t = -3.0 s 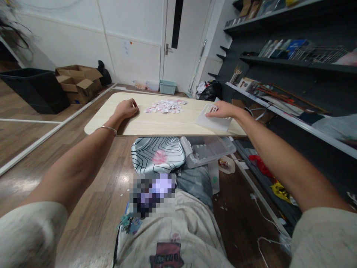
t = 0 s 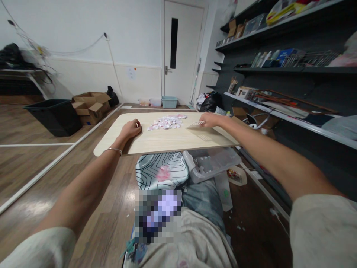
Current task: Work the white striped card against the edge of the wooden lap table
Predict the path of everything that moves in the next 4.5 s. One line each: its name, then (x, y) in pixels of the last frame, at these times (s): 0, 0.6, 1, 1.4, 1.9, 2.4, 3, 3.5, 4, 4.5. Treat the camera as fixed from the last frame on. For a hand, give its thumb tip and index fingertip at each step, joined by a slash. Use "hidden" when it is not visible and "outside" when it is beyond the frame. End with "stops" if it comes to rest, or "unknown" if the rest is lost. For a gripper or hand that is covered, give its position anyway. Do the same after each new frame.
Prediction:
white striped card: (197, 125) (209, 135) (208, 134) (200, 129) (199, 127) (196, 129) (197, 129) (215, 132) (198, 136) (178, 137)
right hand: (202, 126)/(202, 128) (214, 141)/(208, 137) (209, 139)/(208, 135) (204, 133)/(207, 131) (196, 133)/(196, 128) (199, 136)/(198, 133) (199, 137)/(200, 132) (206, 133)/(210, 131) (189, 138)/(194, 136) (170, 138)/(174, 137)

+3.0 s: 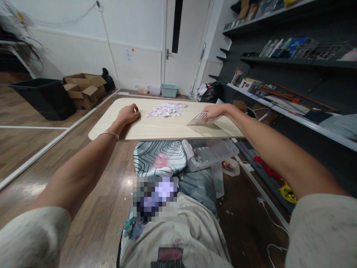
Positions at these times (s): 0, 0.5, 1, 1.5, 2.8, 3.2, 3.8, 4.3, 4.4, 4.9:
white striped card: (198, 118) (216, 123) (198, 126) (178, 126) (173, 130) (199, 117) (202, 110) (198, 111) (198, 111) (211, 115)
left hand: (139, 116)/(138, 112) (138, 116)/(138, 112) (138, 116)/(138, 112) (139, 116)/(138, 112) (139, 116)/(139, 112) (140, 116)/(139, 113) (139, 111)/(137, 109) (128, 101)/(123, 102) (130, 104)/(126, 103) (133, 105)/(130, 106)
right hand: (199, 127)/(200, 122) (206, 123)/(211, 122) (189, 128)/(194, 126) (170, 127)/(174, 126) (167, 135)/(172, 129) (187, 119)/(193, 115) (197, 114)/(199, 109) (197, 111)/(197, 109) (198, 114)/(197, 111) (210, 122)/(208, 118)

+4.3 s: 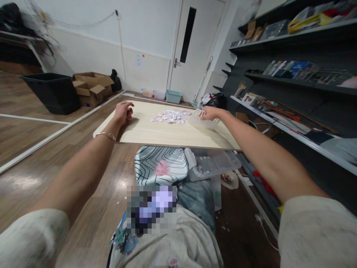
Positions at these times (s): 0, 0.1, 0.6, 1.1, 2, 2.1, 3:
white striped card: (202, 121) (202, 121) (215, 126) (201, 134) hidden hidden (202, 138)
left hand: (135, 104)/(130, 105) (137, 107)/(133, 107) (138, 109)/(136, 110) (140, 111)/(137, 111) unknown
right hand: (201, 121)/(200, 118) (201, 123)/(201, 120) (213, 133)/(211, 128) (210, 140)/(197, 136) unknown

